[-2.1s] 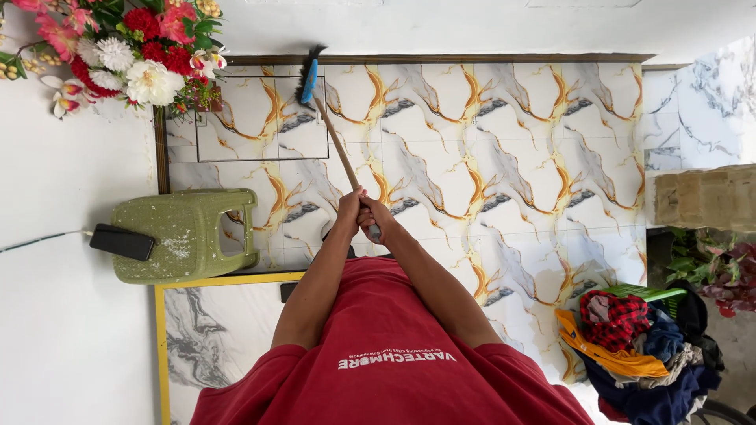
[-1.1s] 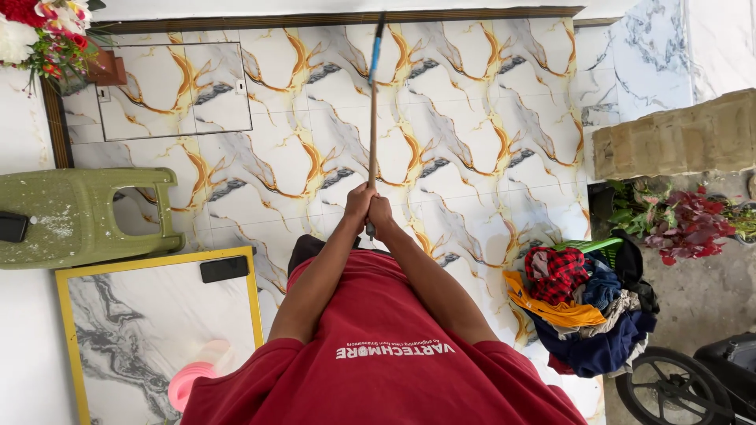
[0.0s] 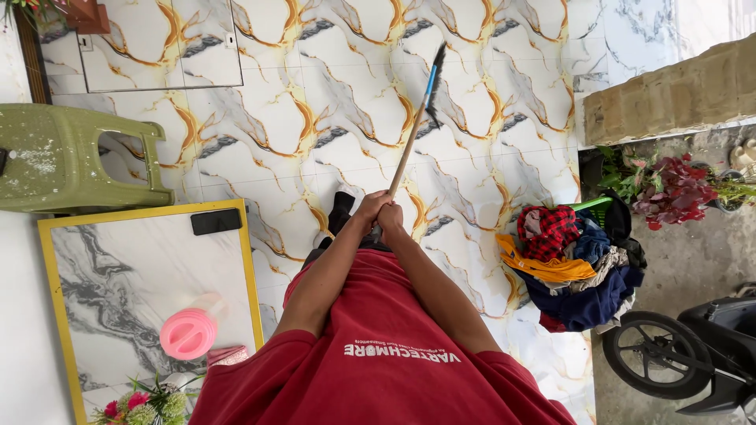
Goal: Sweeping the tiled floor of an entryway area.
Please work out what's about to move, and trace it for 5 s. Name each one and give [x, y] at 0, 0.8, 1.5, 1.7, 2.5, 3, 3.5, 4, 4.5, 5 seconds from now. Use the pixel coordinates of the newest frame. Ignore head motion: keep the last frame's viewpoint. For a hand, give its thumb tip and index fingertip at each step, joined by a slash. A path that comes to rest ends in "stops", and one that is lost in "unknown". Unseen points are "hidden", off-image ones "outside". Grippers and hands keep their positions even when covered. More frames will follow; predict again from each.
broom with wooden handle, blue head and black bristles: [415, 128] [298, 132] [419, 126] [381, 120] [382, 171] [410, 143] [326, 170] [432, 178] [458, 141] [360, 147]
left hand: [391, 199]/[397, 196] [349, 191]/[340, 186] [406, 197]/[411, 202] [391, 191]/[395, 194] [398, 227]/[399, 230] [410, 219]/[413, 220] [380, 214]/[378, 219] [444, 227]/[441, 231] [452, 214]/[455, 211] [414, 202]/[411, 204]
right hand: [384, 203]/[377, 205] [345, 199]/[347, 203] [401, 199]/[394, 207] [385, 194]/[380, 205] [395, 229]/[393, 239] [402, 221]/[394, 229] [376, 220]/[383, 229] [434, 230]/[434, 236] [438, 216]/[432, 223] [409, 201]/[417, 214]

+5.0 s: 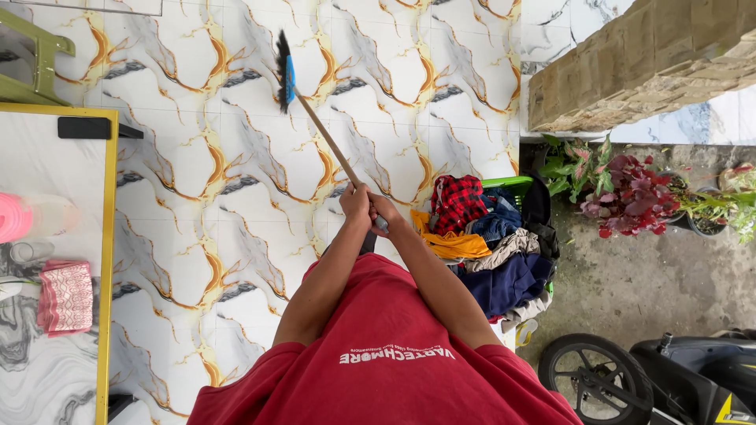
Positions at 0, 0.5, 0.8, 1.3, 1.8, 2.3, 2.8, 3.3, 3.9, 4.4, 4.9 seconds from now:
broom with wooden handle, blue head and black bristles: [318, 123] [413, 151] [468, 136] [360, 93] [338, 114] [446, 114] [356, 59] [317, 91] [427, 88] [330, 52] [291, 60]
left hand: [366, 187]/[363, 189] [410, 198]/[409, 202] [425, 189]/[429, 192] [392, 156]/[384, 155] [376, 167]/[375, 170] [406, 167]/[411, 162] [377, 137]/[369, 130] [362, 148]/[360, 146] [397, 145]/[401, 149] [367, 106]/[365, 124] [335, 118]/[337, 126]
right hand: [367, 190]/[372, 203] [404, 203]/[398, 210] [417, 192]/[412, 196] [390, 163]/[389, 178] [374, 171]/[376, 182] [400, 169]/[396, 170] [375, 149]/[370, 163] [360, 155]/[361, 168] [392, 147]/[383, 157] [365, 118]/[364, 136] [333, 130]/[335, 134]

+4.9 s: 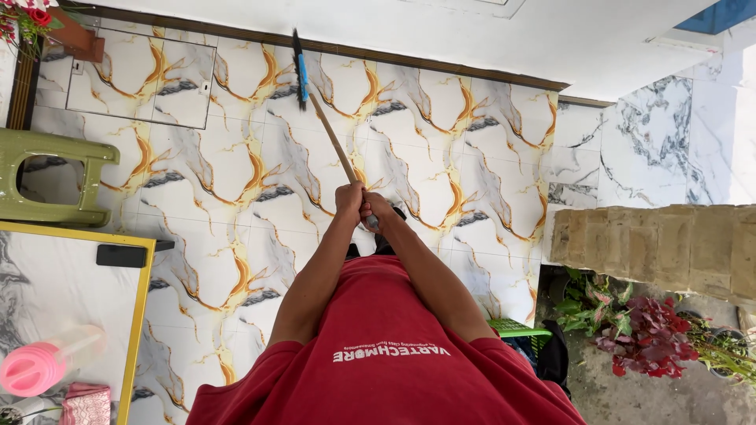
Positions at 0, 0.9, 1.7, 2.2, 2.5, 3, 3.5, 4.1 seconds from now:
broom with wooden handle, blue head and black bristles: [326, 124] [380, 134] [452, 140] [376, 139] [359, 150] [359, 147] stops
left hand: [363, 184]/[365, 191] [399, 182]/[395, 186] [420, 193]/[425, 194] [384, 201]/[384, 205] [377, 205]/[373, 211] [378, 200]/[374, 208] stops
right hand: [359, 191]/[361, 197] [388, 189]/[386, 196] [410, 196]/[403, 201] [374, 207]/[370, 214] [367, 210]/[364, 217] [369, 207]/[367, 211] [371, 206]/[369, 212] [374, 198]/[371, 209]

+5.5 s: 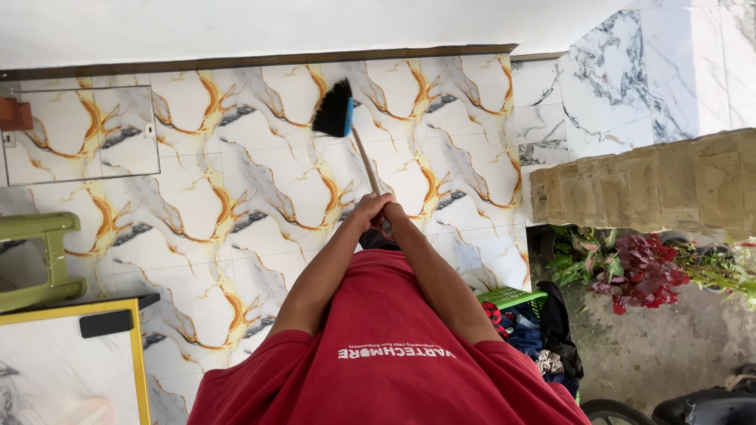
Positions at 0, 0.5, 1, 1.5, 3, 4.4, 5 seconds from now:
broom with wooden handle, blue head and black bristles: [360, 146] [423, 131] [320, 129] [289, 126] [410, 114] [166, 77] [170, 7]
left hand: [394, 198]/[385, 201] [395, 187]/[397, 192] [355, 180]/[345, 185] [343, 172]/[326, 172] [364, 161]/[362, 165] [122, 112]/[116, 122] [121, 37]/[96, 26]
right hand: [381, 201]/[375, 206] [390, 190]/[382, 203] [355, 190]/[350, 206] [338, 181]/[340, 191] [352, 156]/[344, 168] [108, 109]/[91, 108] [124, 45]/[107, 38]

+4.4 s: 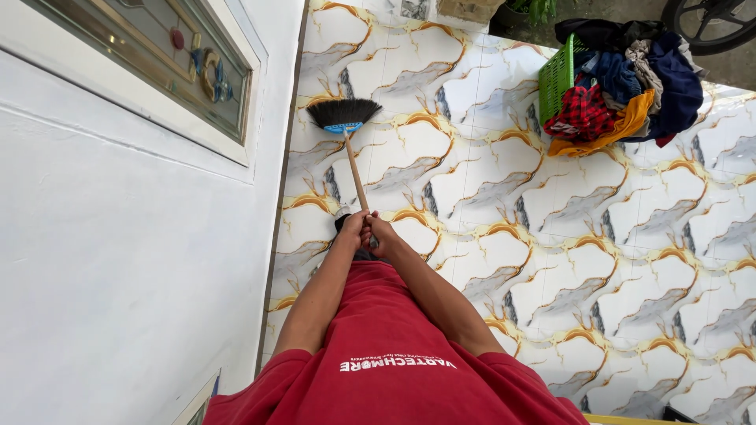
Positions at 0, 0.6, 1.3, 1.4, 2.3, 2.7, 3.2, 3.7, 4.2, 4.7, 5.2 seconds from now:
broom with wooden handle, blue head and black bristles: [352, 159] [297, 134] [245, 48] [245, 34] outside outside outside outside [476, 23] [467, 77] [466, 47]
left hand: [368, 208]/[377, 213] [317, 179]/[304, 195] [260, 91]/[250, 104] [257, 76]/[246, 90] outside outside outside outside/[346, 1] [414, 57]/[415, 67] [422, 107]/[415, 107] [428, 69]/[413, 67]
right hand: [366, 214]/[367, 222] [313, 190]/[310, 197] [258, 103]/[251, 107] [257, 94]/[253, 97] outside outside outside [335, 3]/[329, 8] [405, 59]/[396, 65] [411, 102]/[411, 99] [414, 74]/[412, 73]

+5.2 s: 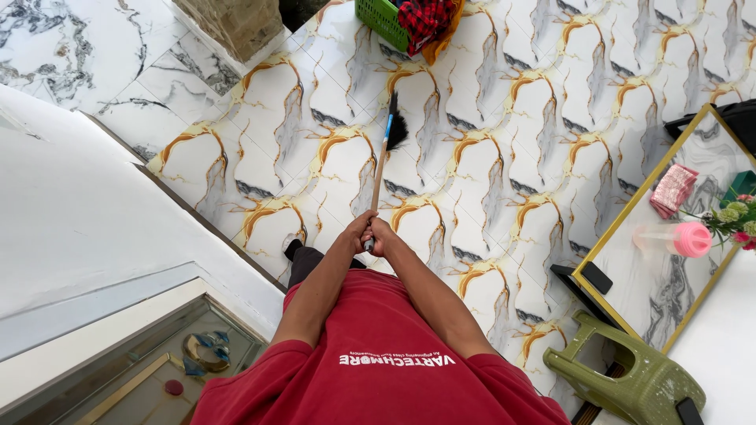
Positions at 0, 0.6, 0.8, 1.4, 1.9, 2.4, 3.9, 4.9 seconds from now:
broom with wooden handle, blue head and black bristles: [380, 163] [190, 141] [160, 125] [379, 57] [425, 59] [274, 85] outside outside
left hand: [377, 209]/[368, 222] [242, 183]/[252, 193] [230, 172]/[241, 183] [370, 123]/[373, 132] [425, 110]/[424, 122] [321, 128]/[333, 138] [438, 16]/[440, 24] [346, 36]/[357, 44]
right hand: [366, 216]/[369, 222] [244, 190]/[252, 197] [234, 178]/[245, 188] [365, 132]/[360, 140] [419, 118]/[416, 124] [320, 136]/[330, 140] [440, 16]/[437, 23] [350, 38]/[357, 46]

